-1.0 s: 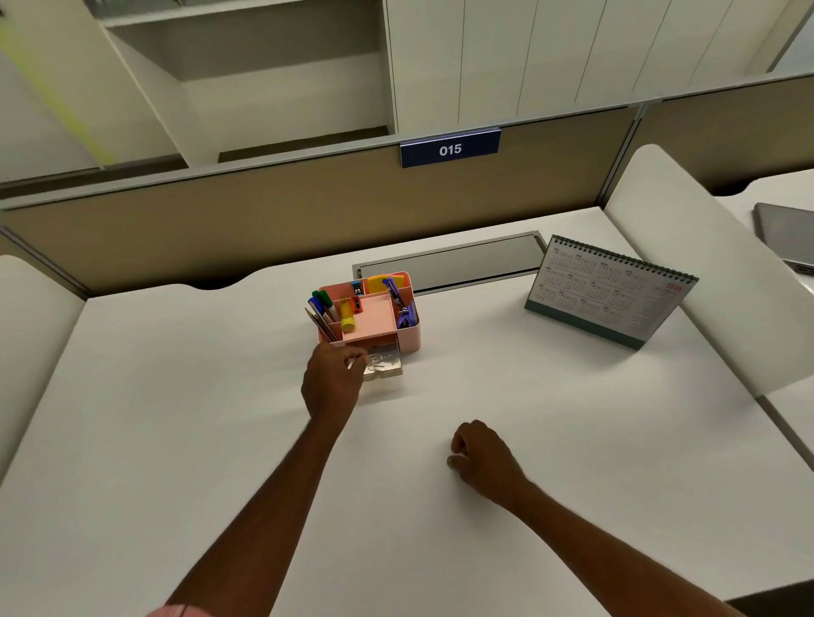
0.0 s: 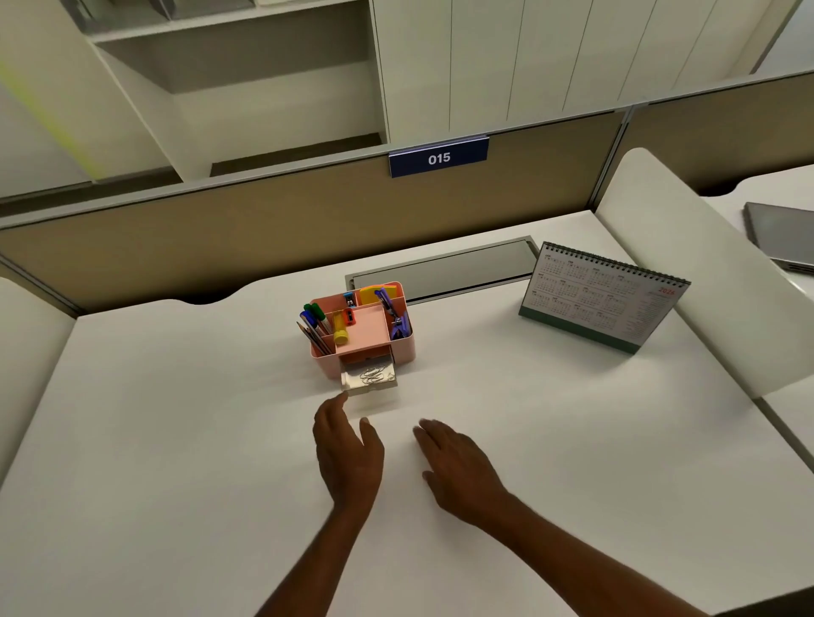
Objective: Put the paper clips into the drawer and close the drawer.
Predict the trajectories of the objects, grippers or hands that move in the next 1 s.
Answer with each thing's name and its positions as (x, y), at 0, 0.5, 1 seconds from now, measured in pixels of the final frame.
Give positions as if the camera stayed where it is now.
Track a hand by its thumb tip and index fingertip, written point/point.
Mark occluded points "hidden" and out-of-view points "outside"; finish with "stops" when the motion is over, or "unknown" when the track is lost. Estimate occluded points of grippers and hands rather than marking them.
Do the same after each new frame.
left hand: (364, 425)/(346, 397) (361, 415)/(342, 388) (369, 398)/(351, 369)
right hand: (428, 474)/(420, 428) (398, 435)/(383, 383) (387, 412)/(380, 359)

